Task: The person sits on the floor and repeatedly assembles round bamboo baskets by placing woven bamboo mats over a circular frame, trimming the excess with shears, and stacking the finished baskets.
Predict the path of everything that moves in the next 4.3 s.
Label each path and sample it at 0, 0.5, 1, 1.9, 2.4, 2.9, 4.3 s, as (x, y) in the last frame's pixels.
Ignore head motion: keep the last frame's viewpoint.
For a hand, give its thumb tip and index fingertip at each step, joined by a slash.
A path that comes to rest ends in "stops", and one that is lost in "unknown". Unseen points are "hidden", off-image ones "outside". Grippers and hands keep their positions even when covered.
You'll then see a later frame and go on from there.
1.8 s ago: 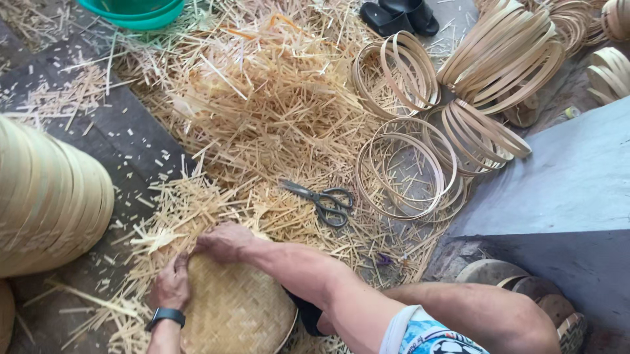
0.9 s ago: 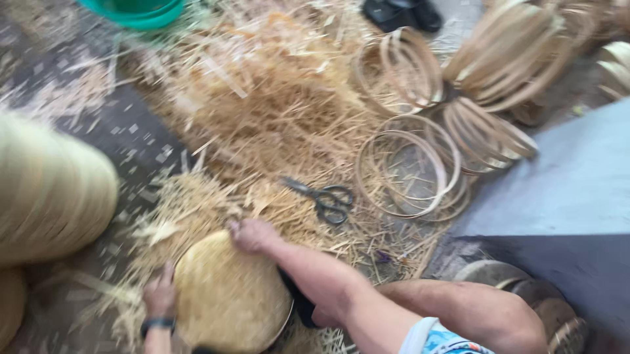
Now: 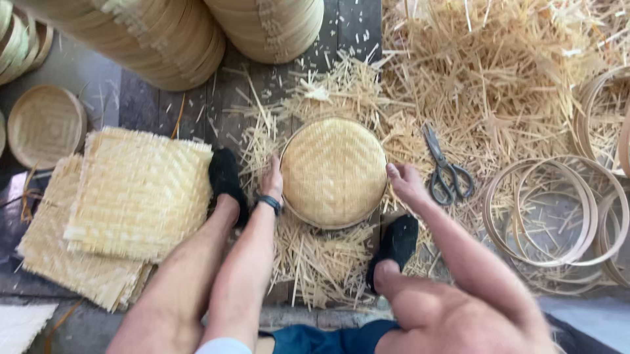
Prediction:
round wooden mold with feet: hidden (343, 161) (338, 173) (331, 170) (332, 173) (337, 174) (333, 182)
dark-handled metal shears: (442, 167) (442, 167) (442, 167) (412, 186) (392, 175) (387, 165) (383, 170)
left hand: (272, 156)/(282, 170) (283, 161)/(289, 164) (298, 183)/(286, 186) (366, 177)/(340, 146) (363, 189)/(347, 150) (358, 201)/(359, 158) (362, 205)/(344, 167)
right hand: (388, 167)/(391, 170) (398, 153)/(387, 155) (374, 179)/(385, 182) (411, 186)/(426, 179) (395, 172)/(413, 166) (394, 167)/(410, 157) (403, 168)/(410, 158)

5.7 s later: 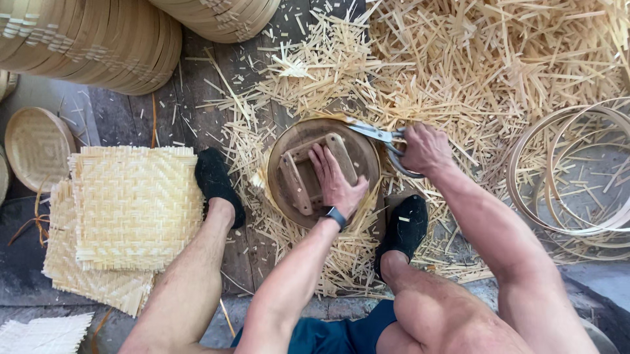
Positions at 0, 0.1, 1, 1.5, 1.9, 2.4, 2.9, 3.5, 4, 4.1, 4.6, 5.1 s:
round woven bamboo basket: (324, 173) (323, 171) (324, 170) (322, 171) (324, 168) (327, 163) (329, 170) (328, 174) (341, 171) (342, 172) (334, 169) (333, 158)
round wooden mold with feet: (324, 173) (323, 172) (324, 170) (322, 172) (324, 168) (327, 163) (329, 170) (328, 175) (342, 173) (342, 174) (333, 171) (333, 159)
dark-handled metal shears: (388, 139) (404, 145) (405, 144) (407, 147) (399, 141) (414, 136) (409, 140) (458, 123) (469, 120) stops
left hand: (362, 179)/(322, 146) (359, 186)/(327, 147) (352, 200)/(334, 152) (365, 184)/(329, 151) (365, 192)/(334, 153) (358, 206)/(346, 159) (340, 222)/(349, 175) (338, 166)/(338, 169) (361, 124)/(354, 119) (359, 123)/(353, 120) (286, 144)/(286, 144) (318, 211)/(312, 206)
right hand: (397, 150)/(414, 139) (411, 152)/(425, 144) (409, 154)/(426, 145) (406, 155)/(425, 149) (407, 149)/(421, 140) (415, 141)/(433, 135) (414, 152)/(431, 133) (456, 135)/(465, 138) (385, 160)/(390, 163) (386, 160)/(390, 164) (385, 175)/(391, 174) (387, 172)/(389, 170)

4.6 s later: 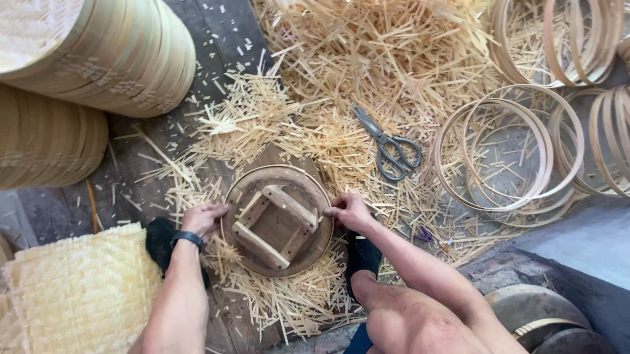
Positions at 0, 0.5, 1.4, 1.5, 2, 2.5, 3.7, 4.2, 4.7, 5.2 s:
round woven bamboo basket: (277, 220) (272, 210) (271, 198) (265, 196) (233, 195) (250, 211) outside outside hidden hidden
round wooden mold with feet: (277, 221) (272, 211) (292, 219) (306, 207) (313, 218) (277, 199) stops
left hand: (226, 207)/(226, 206) (274, 264)/(268, 259) (285, 252)/(247, 209) (271, 232)/(245, 201) (151, 194)/(159, 192) (279, 192)/(253, 175) (32, 50)/(47, 30) (44, 56)/(45, 35) (91, 203)/(59, 176) (174, 297)/(118, 299)
right hand: (325, 212)/(331, 210) (327, 209)/(329, 206) (317, 173)/(289, 171) (350, 182)/(316, 176) (337, 202)/(316, 199) (350, 219)/(345, 221) (343, 216)/(346, 220) (342, 215)/(345, 218) (347, 207)/(353, 212) (351, 204)/(361, 211)

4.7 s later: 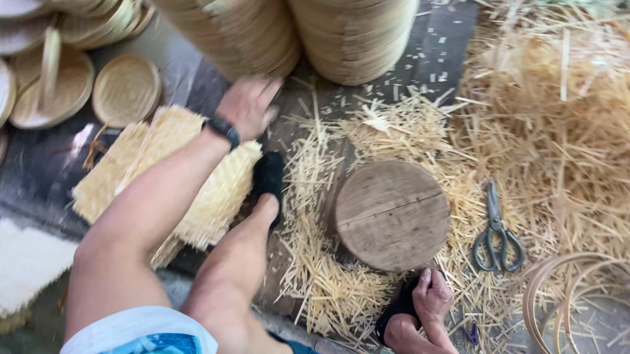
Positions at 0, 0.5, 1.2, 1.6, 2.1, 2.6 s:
square woven bamboo mat: (193, 177) (193, 177) (193, 177) (172, 176) (150, 174) (396, 225)
left hand: (275, 111)/(278, 79) (235, 218)/(201, 184) (220, 197)/(216, 190) (228, 202)/(223, 198) (178, 169)/(174, 164) (370, 269)/(362, 268)
right hand: (427, 269)/(426, 277) (429, 269)/(431, 281) (431, 270)/(431, 276) (428, 270)/(427, 275) (429, 271)/(428, 277) (453, 245)/(441, 243)

